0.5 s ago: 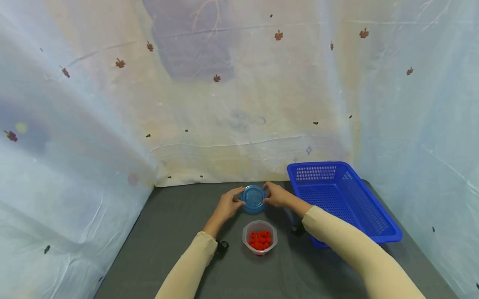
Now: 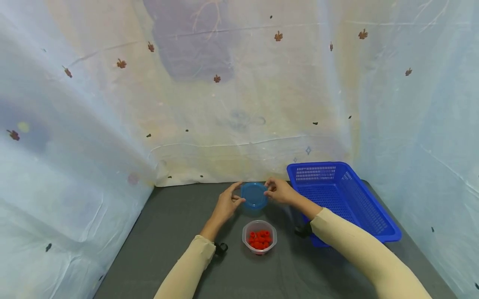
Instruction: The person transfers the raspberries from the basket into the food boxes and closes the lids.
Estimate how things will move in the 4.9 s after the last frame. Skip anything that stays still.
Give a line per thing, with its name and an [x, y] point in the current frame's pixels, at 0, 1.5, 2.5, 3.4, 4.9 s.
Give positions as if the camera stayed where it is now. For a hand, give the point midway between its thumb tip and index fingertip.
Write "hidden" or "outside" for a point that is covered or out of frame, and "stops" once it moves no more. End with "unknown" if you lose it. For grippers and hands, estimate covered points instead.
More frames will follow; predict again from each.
round blue plastic lid: [254, 196] [261, 208] [259, 219] [260, 231] [259, 234]
left hand: [241, 192] [246, 209] [246, 224] [250, 237] [251, 234]
right hand: [262, 192] [269, 211] [265, 222] [266, 234] [265, 236]

